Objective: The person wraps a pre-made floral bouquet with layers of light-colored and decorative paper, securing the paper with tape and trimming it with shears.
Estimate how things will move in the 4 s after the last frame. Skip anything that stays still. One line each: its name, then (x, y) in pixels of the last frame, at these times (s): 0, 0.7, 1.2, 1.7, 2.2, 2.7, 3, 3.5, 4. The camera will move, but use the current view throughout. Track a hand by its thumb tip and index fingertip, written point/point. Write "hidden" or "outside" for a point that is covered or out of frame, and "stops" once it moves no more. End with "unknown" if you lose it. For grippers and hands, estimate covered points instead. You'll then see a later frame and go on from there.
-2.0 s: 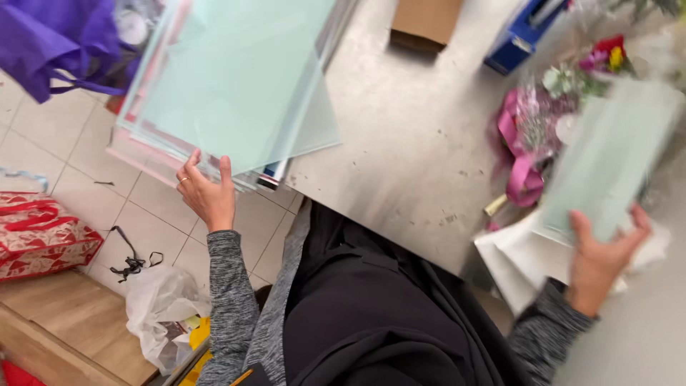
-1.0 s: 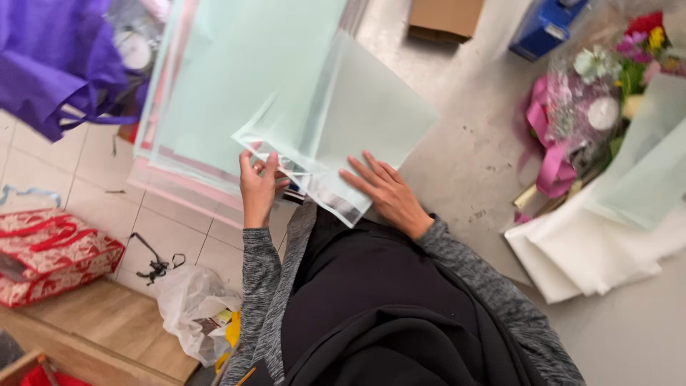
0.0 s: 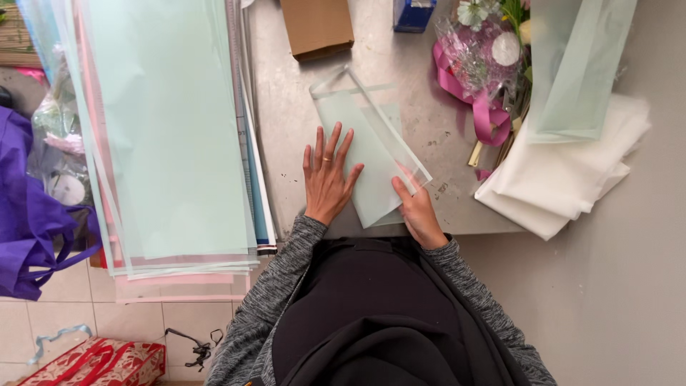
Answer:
left hand: (364, 169)/(354, 137) (375, 165)/(361, 134) (386, 196)/(383, 161) (390, 194)/(387, 158) (385, 194)/(376, 154) (382, 193)/(373, 156) (385, 195)/(377, 157) (381, 216)/(386, 185) (381, 216)/(384, 180)
right hand: (393, 180)/(391, 166) (390, 210)/(381, 186) (381, 232)/(387, 189) (410, 201)/(406, 182) (386, 210)/(382, 185) (385, 209)/(381, 184) (387, 209)/(382, 184) (386, 208)/(382, 185) (389, 206)/(393, 187)

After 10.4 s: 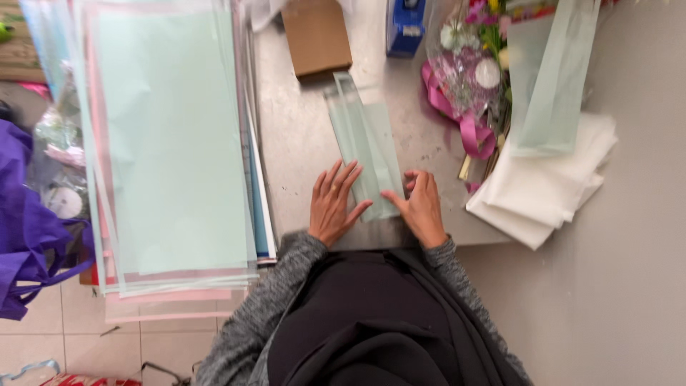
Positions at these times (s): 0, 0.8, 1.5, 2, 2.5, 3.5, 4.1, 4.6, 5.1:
folded mint-green wrapping sheet: (364, 148) (332, 178) (192, 161) (184, 166) stops
flower bouquet in brown box with white tulle: (314, 27) (314, 27) outside outside outside outside (311, 57) (294, 65) (295, 68)
left hand: (375, 206)/(363, 173) (320, 242)/(310, 215) (232, 203)/(223, 203) (280, 31)/(275, 38) (286, 31)/(278, 28) (296, 73)/(294, 72) (293, 156)/(285, 133) (287, 139)/(270, 116) (288, 138)/(272, 114)
right hand: (382, 199)/(409, 182) (369, 84)/(371, 80) (313, 41)/(340, 45) (317, 55)/(345, 57) (317, 59)/(348, 56) (317, 108)/(344, 76) (328, 152)/(341, 172) (419, 50)/(433, 37) (412, 19)/(416, 22)

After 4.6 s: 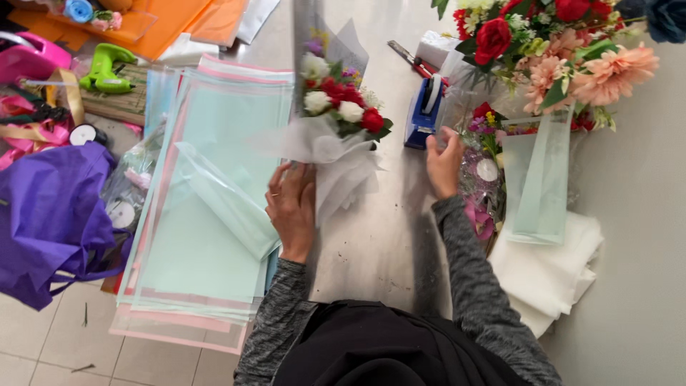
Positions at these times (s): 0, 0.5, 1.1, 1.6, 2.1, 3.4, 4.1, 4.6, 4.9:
flower bouquet in brown box with white tulle: (330, 134) (333, 136) (336, 131) (335, 137) (339, 123) (341, 135) (336, 128) (325, 131) (350, 136)
left hand: (314, 188)/(305, 168) (315, 187)/(306, 168) (316, 186)/(299, 171) (313, 184)/(301, 169) (319, 186)/(308, 172) (322, 188)/(316, 173) (314, 189)/(306, 170) (305, 194)/(300, 174) (328, 199)/(317, 180)
right hand: (427, 141)/(439, 133) (424, 119)/(428, 122) (421, 141)/(424, 144) (385, 170)/(385, 163) (323, 169)/(342, 158) (314, 165)/(334, 155) (309, 172)/(325, 168) (377, 215)/(386, 210) (346, 223)/(356, 201)

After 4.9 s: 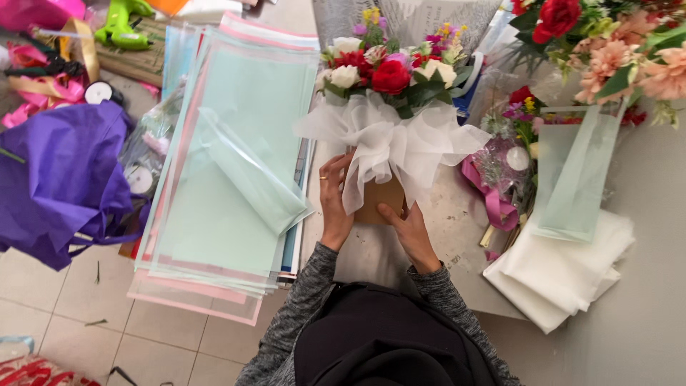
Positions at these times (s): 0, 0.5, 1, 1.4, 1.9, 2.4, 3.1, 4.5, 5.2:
folded mint-green wrapping sheet: (254, 175) (254, 175) (254, 175) (254, 175) (254, 175) (273, 159) (326, 160) (328, 185) (333, 190)
flower bouquet in brown box with white tulle: (391, 116) (414, 143) (406, 156) (392, 167) (410, 144) (410, 147) (396, 171) (409, 190) (415, 198)
left hand: (359, 181)/(350, 160) (367, 194)/(366, 181) (361, 204)/(363, 194) (349, 212)/(351, 196) (273, 210)/(253, 213) (290, 196)/(269, 197) (359, 198)/(339, 190) (379, 230)/(348, 215) (396, 239)/(385, 242)
right hand: (376, 207)/(386, 185) (430, 229)/(418, 211) (419, 248)/(414, 217) (422, 247)/(421, 226) (417, 220)/(419, 207) (420, 224)/(422, 211) (413, 235)/(416, 230) (437, 257)/(440, 250) (441, 260)/(445, 254)

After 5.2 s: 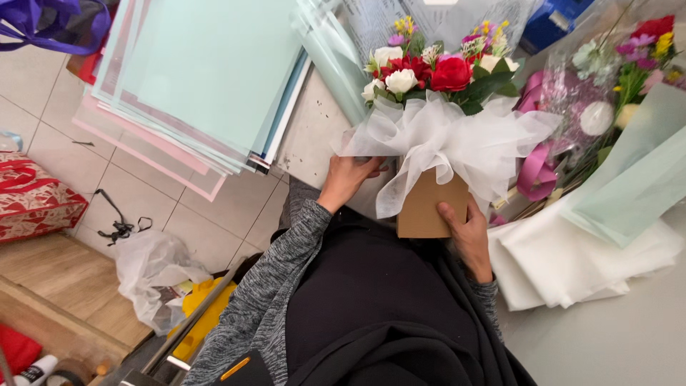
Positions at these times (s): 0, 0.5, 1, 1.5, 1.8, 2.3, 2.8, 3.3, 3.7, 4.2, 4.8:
folded mint-green wrapping sheet: (338, 66) (359, 105) (341, 79) (341, 76) (342, 79) (347, 81) (341, 77) (341, 54) (327, 31) (331, 25) (331, 32)
flower bouquet in brown box with white tulle: (442, 118) (445, 149) (440, 124) (438, 125) (440, 127) (437, 122) (429, 119) (424, 111) (422, 110) (423, 107) (420, 112)
left hand: (396, 162)/(382, 160) (392, 162)/(383, 160) (394, 161)/(384, 154) (390, 156)/(382, 154) (392, 156)/(383, 154) (402, 172)/(393, 156) (395, 177)/(386, 154) (390, 170)/(382, 148) (383, 167)/(376, 147) stops
right hand: (438, 205)/(446, 199) (437, 199)/(445, 195) (434, 201)/(446, 194) (433, 198)/(449, 186) (432, 199)/(450, 185) (432, 199)/(446, 191) (471, 188)/(474, 188) (503, 134)/(492, 124) (586, 4)/(577, 11) (589, 6)/(584, 10) (543, 41)/(548, 47)

